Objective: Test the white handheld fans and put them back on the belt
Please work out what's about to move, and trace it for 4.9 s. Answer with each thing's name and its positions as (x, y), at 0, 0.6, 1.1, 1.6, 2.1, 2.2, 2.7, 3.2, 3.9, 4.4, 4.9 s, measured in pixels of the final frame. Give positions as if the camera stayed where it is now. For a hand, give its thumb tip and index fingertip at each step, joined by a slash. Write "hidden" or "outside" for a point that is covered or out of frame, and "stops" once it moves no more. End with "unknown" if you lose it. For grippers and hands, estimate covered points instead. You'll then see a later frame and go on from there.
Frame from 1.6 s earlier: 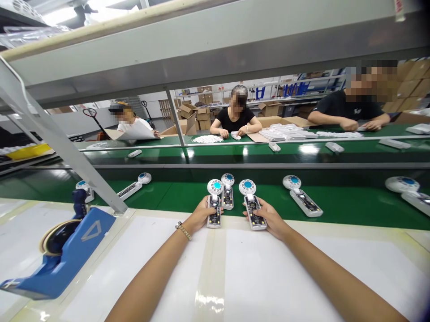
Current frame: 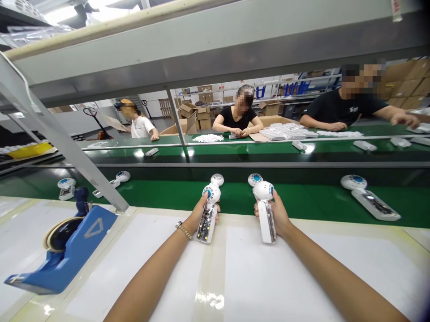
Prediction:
white handheld fan: (209, 214) (209, 206) (212, 203) (193, 190) stops
white handheld fan: (265, 212) (280, 191) (258, 192) stops
white handheld fan: (215, 184) (215, 184) (215, 184) (180, 187) (185, 196) (192, 206) (212, 211) (212, 212) (214, 211) stops
white handheld fan: (257, 183) (257, 183) (257, 183) (215, 193) (226, 207) (226, 214) (250, 207) (245, 210) stops
left hand: (207, 192)/(219, 202) (219, 195)/(214, 192) (221, 197)/(215, 182) (185, 194)/(182, 186) (190, 196)/(189, 194) (199, 205)/(197, 201) (219, 213)/(216, 205) (219, 219)/(217, 207) stops
right hand: (272, 189)/(256, 201) (277, 189)/(284, 184) (241, 202)/(240, 194) (219, 202)/(224, 193) (220, 218)/(221, 207) (222, 219)/(223, 207) (246, 206)/(247, 198) (243, 212)/(243, 202) (243, 214)/(242, 204) stops

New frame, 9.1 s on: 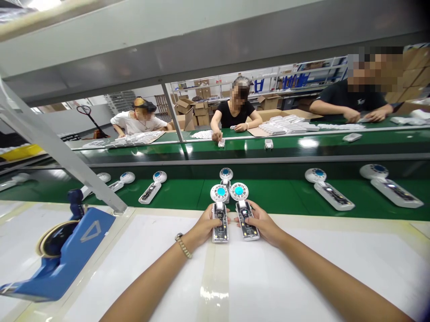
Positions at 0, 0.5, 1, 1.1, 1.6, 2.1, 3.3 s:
white handheld fan: (220, 213) (219, 213) (220, 214) (220, 214) (220, 214) (220, 214) (216, 225)
left hand: (224, 224)/(223, 208) (225, 224)/(223, 208) (226, 223)/(223, 209) (226, 223)/(223, 209) (226, 223)/(223, 209) (225, 219)/(223, 208) (206, 199)/(221, 213)

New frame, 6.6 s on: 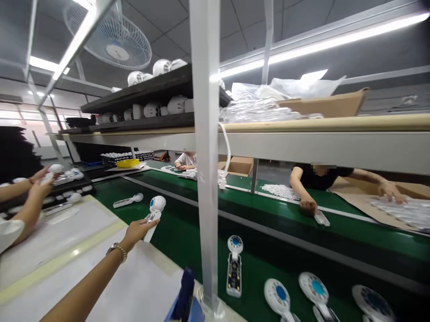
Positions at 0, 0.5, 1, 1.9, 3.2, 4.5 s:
white handheld fan: (154, 221) outside outside outside outside outside
white handheld fan: (152, 215) outside outside outside stops
white handheld fan: (375, 309) (375, 309) (336, 311) outside outside outside
left hand: (159, 220)/(153, 225) outside outside outside outside outside

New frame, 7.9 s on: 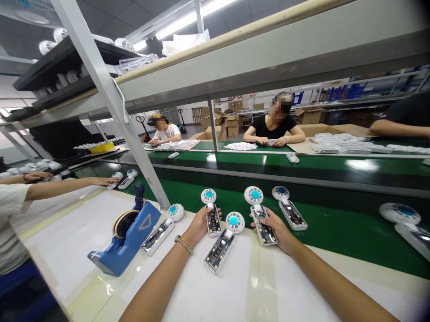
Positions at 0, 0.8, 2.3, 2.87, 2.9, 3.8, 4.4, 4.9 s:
white handheld fan: (211, 213) (210, 203) (182, 193) stops
white handheld fan: (163, 229) (163, 229) (163, 229) (166, 221) (166, 219) (189, 225) (192, 227) (194, 227)
white handheld fan: (261, 216) (304, 206) (260, 200) stops
white handheld fan: (289, 208) (289, 208) (285, 246) (278, 251) (279, 252) (285, 232) (278, 225) (279, 225)
left hand: (212, 208)/(213, 207) (214, 195)/(215, 199) (181, 294)/(176, 274) (165, 226)/(159, 221) (166, 226)/(160, 222) (194, 222)/(193, 220) (196, 229)/(194, 219) (199, 230)/(197, 220)
right hand: (261, 216)/(258, 207) (301, 200)/(308, 199) (258, 235)/(253, 229) (274, 245)/(271, 237) (275, 243)/(272, 236) (278, 235)/(273, 222) (278, 231)/(275, 220) (279, 231)/(277, 219)

